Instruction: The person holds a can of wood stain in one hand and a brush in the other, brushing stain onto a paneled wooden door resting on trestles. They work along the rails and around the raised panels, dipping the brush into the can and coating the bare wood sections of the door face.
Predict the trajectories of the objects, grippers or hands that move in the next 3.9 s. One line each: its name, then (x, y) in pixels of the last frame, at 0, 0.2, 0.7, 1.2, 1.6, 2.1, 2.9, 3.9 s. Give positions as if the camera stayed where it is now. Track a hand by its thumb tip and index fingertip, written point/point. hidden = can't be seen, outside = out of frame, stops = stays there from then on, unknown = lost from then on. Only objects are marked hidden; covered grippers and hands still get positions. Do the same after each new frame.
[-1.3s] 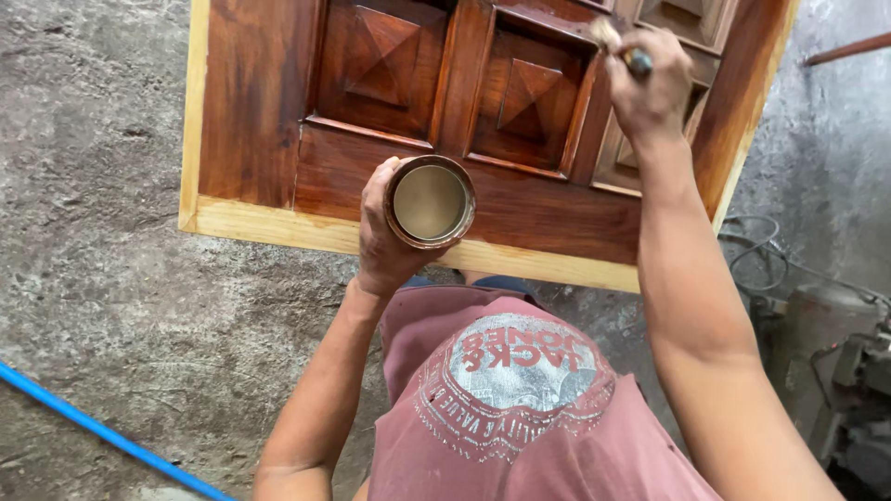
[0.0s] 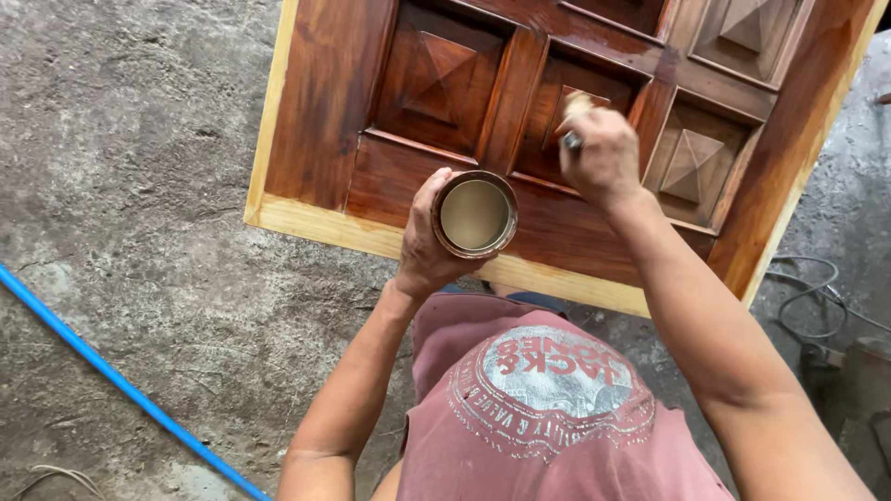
open can of wood stain: (475, 214) (476, 214) (491, 210) (523, 218) (547, 217) (533, 226) (540, 224) (531, 226)
yellow-handled paintbrush: (574, 122) (603, 122) (620, 207) (610, 230) (682, 241) (720, 75) (617, 15) (593, 27)
left hand: (501, 241)/(443, 178) (501, 242)/(443, 178) (513, 238)/(457, 176) (541, 247)/(498, 180) (565, 246)/(523, 181) (562, 255)/(502, 204) (568, 251)/(513, 200) (558, 256)/(510, 205)
right hand: (580, 129)/(580, 124) (587, 130)/(588, 124) (603, 213)/(613, 199) (602, 228)/(609, 220) (687, 240)/(689, 233) (715, 70)/(719, 62) (603, 5)/outside (601, 57)/(603, 47)

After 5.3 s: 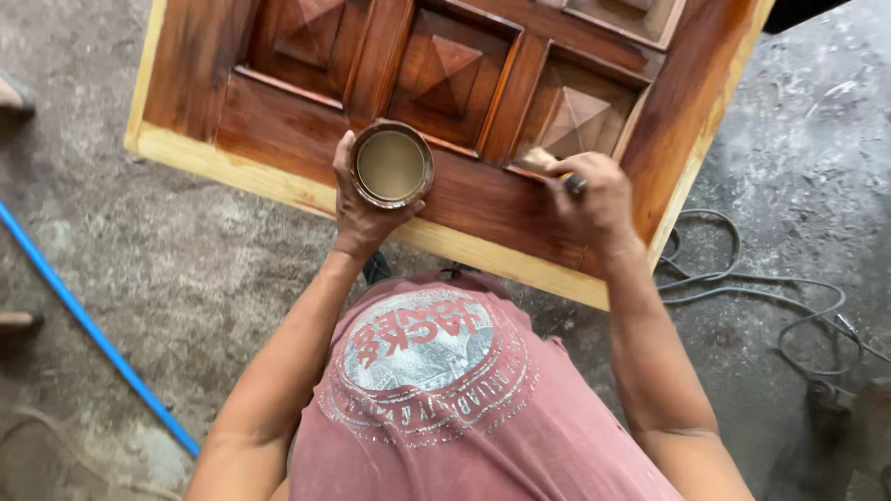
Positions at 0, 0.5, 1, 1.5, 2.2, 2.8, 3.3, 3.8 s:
open can of wood stain: (390, 166) (399, 162) (377, 158) (258, 180) (383, 169) (404, 170) (411, 172) (412, 173)
yellow-handled paintbrush: (557, 173) (532, 155) (545, 186) (425, 144) (560, 93) (590, 157) (552, 89) (552, 133)
left hand: (426, 208)/(352, 136) (423, 203)/(368, 128) (409, 199)/(341, 125) (311, 220)/(212, 159) (414, 208)/(349, 133) (433, 214)/(370, 137) (436, 213)/(381, 134) (437, 209)/(384, 139)
right hand: (542, 188)/(541, 176) (540, 163)/(543, 152) (545, 185)/(537, 182) (426, 153)/(430, 147) (545, 94)/(545, 95) (575, 175)/(572, 166) (546, 74)/(559, 68) (558, 119)/(560, 120)

